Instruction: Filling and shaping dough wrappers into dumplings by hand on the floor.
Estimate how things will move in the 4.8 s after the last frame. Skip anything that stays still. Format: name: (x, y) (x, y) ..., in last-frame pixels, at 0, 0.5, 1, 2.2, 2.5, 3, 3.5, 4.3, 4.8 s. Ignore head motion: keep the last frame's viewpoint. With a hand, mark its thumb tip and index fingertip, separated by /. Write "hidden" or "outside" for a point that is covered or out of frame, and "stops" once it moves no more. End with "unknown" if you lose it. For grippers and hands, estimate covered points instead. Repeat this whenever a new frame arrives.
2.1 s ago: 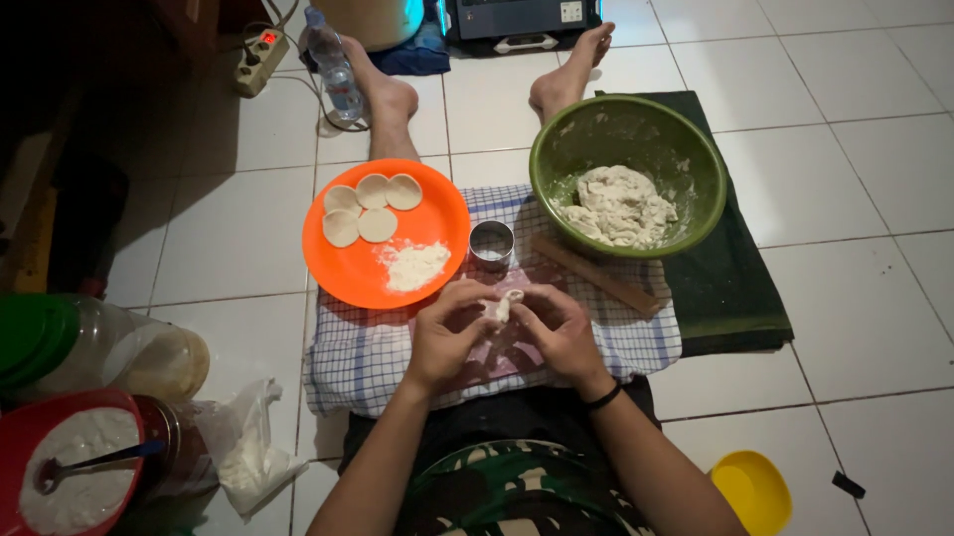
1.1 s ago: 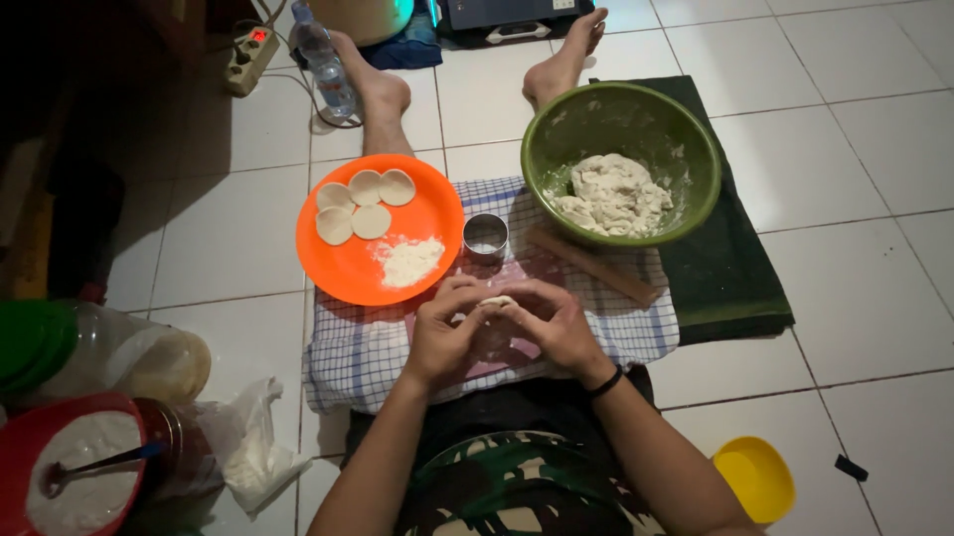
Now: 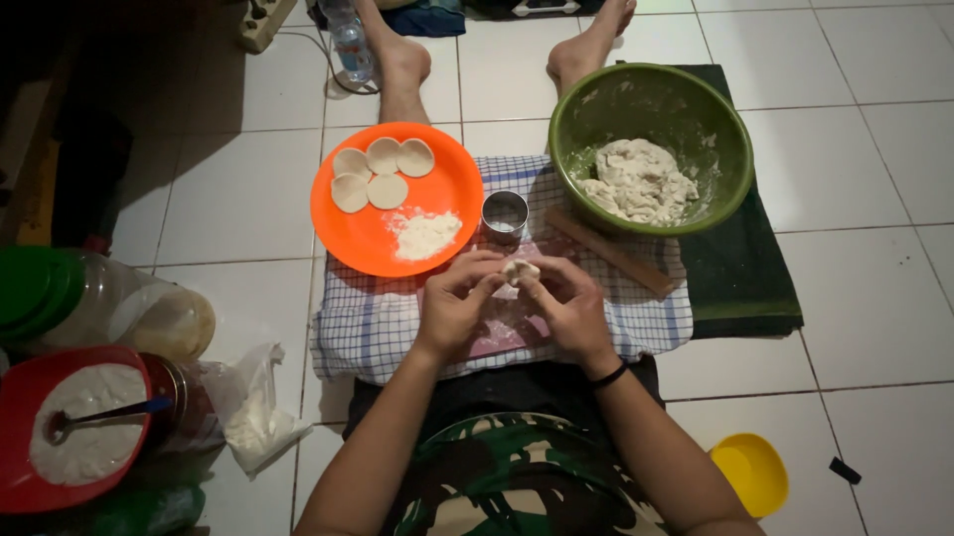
small piece of white dough: (519, 272) (503, 276) (527, 282) (537, 331) (535, 301) (521, 268) stops
left hand: (506, 278)/(508, 271) (507, 273)/(504, 261) (521, 303)/(513, 263) (519, 320)/(523, 333) (520, 295)/(521, 293) (520, 278)/(517, 252) (518, 281)/(511, 272) (521, 277)/(517, 274) (513, 275)/(513, 278)
right hand: (519, 281)/(524, 260) (505, 297)/(508, 261) (536, 284)/(532, 275) (532, 350)/(545, 317) (530, 302)/(538, 293) (523, 279)/(539, 251) (511, 288)/(512, 262) (515, 285)/(515, 264) (524, 279)/(522, 253)

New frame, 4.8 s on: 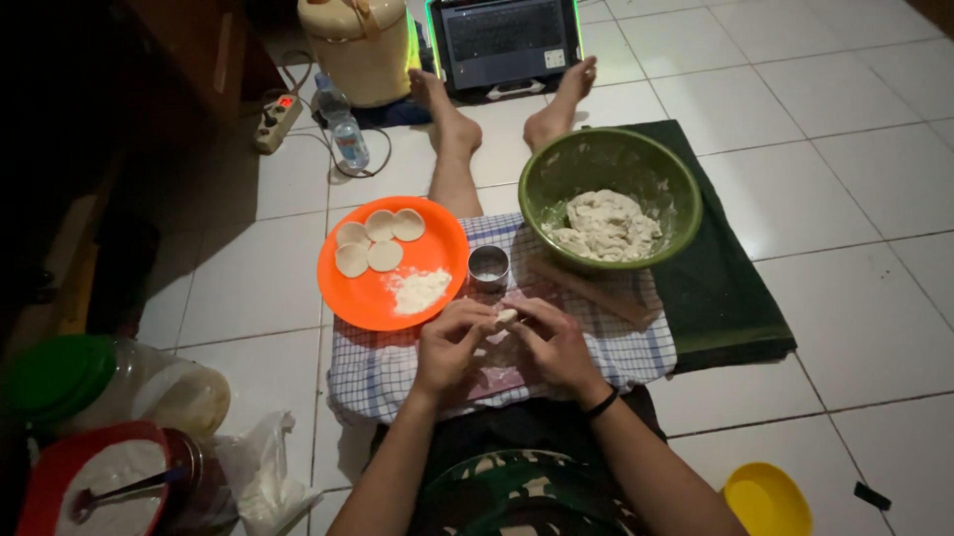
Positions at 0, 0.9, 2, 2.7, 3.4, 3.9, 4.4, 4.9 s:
left hand: (497, 324)/(497, 327) (491, 316)/(485, 307) (494, 322)/(493, 310) (512, 337)/(505, 311) (492, 332)/(485, 320) (512, 354)/(511, 307) (495, 332)/(507, 317) (509, 345)/(516, 319)
right hand: (507, 326)/(502, 302) (505, 325)/(497, 302) (493, 344)/(494, 320) (506, 321)/(505, 304) (500, 320)/(499, 321) (510, 323)/(500, 331) (510, 328)/(497, 315) (512, 340)/(498, 329)

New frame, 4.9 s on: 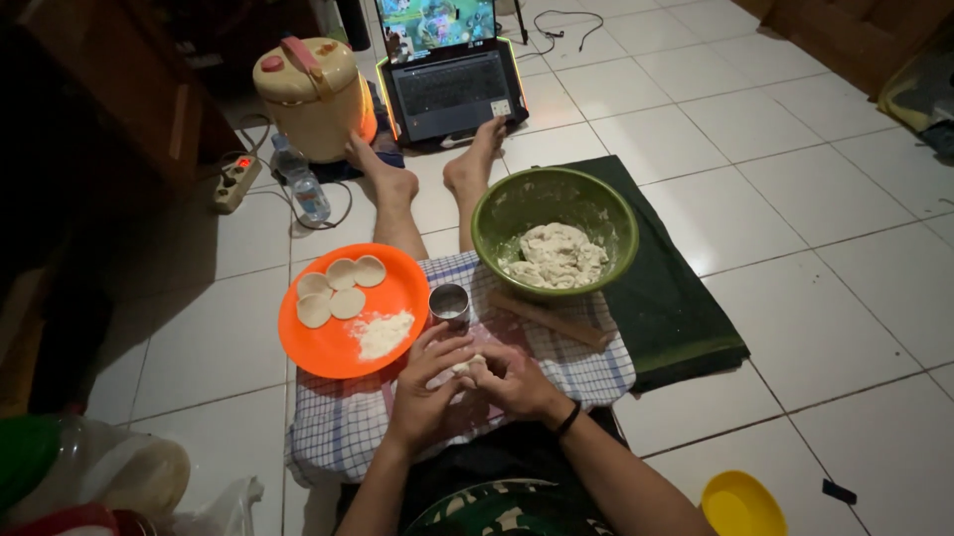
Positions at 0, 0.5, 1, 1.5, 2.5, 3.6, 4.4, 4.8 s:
small piece of white dough: (468, 368) (452, 361) (463, 368) (448, 366) (475, 354) (460, 366) (459, 363) (468, 363)
left hand: (471, 383)/(475, 356) (456, 362)/(457, 362) (462, 373)/(471, 349) (462, 366)/(465, 370) (491, 394)/(468, 335) (464, 372)/(464, 358) (455, 370)/(456, 344) (471, 378)/(456, 334)
right hand: (474, 378)/(460, 368) (455, 381)/(450, 356) (469, 365)/(464, 378) (469, 362)/(456, 356) (458, 385)/(462, 364) (453, 381)/(449, 321) (456, 374)/(449, 350) (465, 361)/(461, 364)

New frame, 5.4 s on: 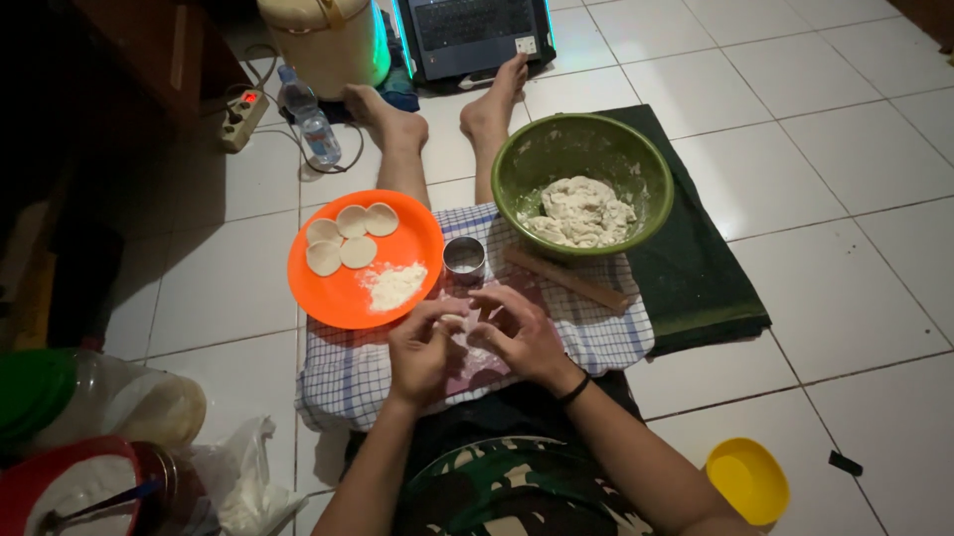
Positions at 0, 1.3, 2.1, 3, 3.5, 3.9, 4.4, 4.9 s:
small piece of white dough: (452, 322) (454, 319) (480, 317) (479, 318) (462, 315) (477, 318) (490, 312) (464, 320)
left hand: (450, 311)/(462, 307) (458, 317)/(457, 301) (469, 324)/(471, 282) (486, 332)/(478, 303) (467, 319)/(466, 308) (466, 326)/(469, 312) (485, 338)/(477, 292) (469, 325)/(469, 304)
right hand: (470, 327)/(467, 294) (465, 332)/(463, 299) (464, 330)/(461, 299) (487, 301)/(465, 268) (460, 348)/(461, 290) (467, 334)/(459, 304) (482, 317)/(486, 329) (472, 330)/(464, 327)

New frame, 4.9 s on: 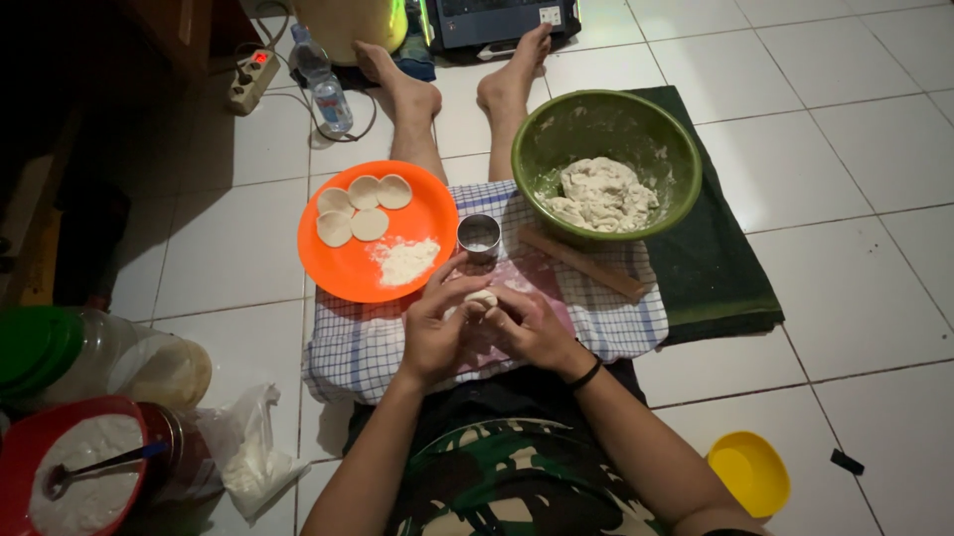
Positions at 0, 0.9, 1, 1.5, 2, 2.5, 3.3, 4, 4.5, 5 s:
small piece of white dough: (481, 301) (487, 297) (483, 298) (498, 287) (518, 293) (493, 291) (493, 294) (496, 315) (489, 304) (497, 322)
left hand: (486, 306)/(487, 285) (489, 313)/(482, 288) (486, 310)/(478, 289) (484, 308)/(491, 285) (515, 309)/(510, 297) (484, 309)/(480, 298) (500, 309)/(499, 276) (498, 326)/(510, 296) (490, 313)/(483, 299) (501, 332)/(511, 297)
right hand: (489, 311)/(480, 308) (483, 305)/(481, 277) (482, 305)/(480, 278) (494, 298)/(493, 275) (503, 298)/(505, 290) (494, 283)/(480, 292) (500, 316)/(494, 284) (492, 324)/(487, 316) (496, 314)/(489, 311) (496, 319)/(509, 339)

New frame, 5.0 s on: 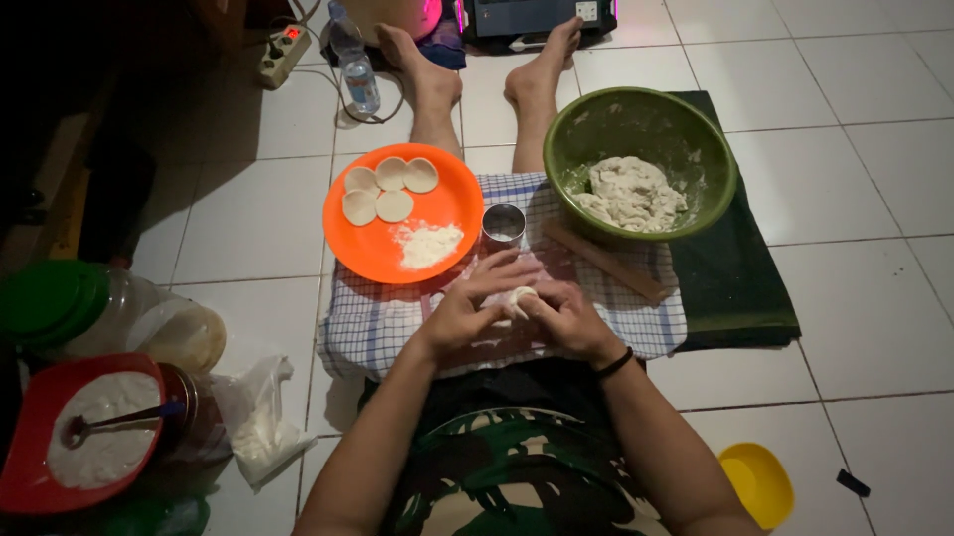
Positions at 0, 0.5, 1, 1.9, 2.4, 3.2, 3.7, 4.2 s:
small piece of white dough: (519, 302) (506, 290) (516, 284) (523, 283) (504, 276) (510, 286) (511, 270) (507, 277)
left hand: (522, 312)/(534, 278) (504, 281)/(508, 265) (525, 304)/(520, 278) (521, 298)/(524, 269) (500, 268)/(507, 256) (508, 277)/(505, 252) (501, 269)/(505, 245) (494, 266)/(494, 256)
right hand: (518, 299)/(529, 320) (515, 292)/(505, 291) (532, 274)/(536, 267) (514, 293)/(526, 318) (503, 304)/(512, 294) (500, 291)/(508, 291) (509, 287)/(504, 281) (520, 283)/(514, 282)

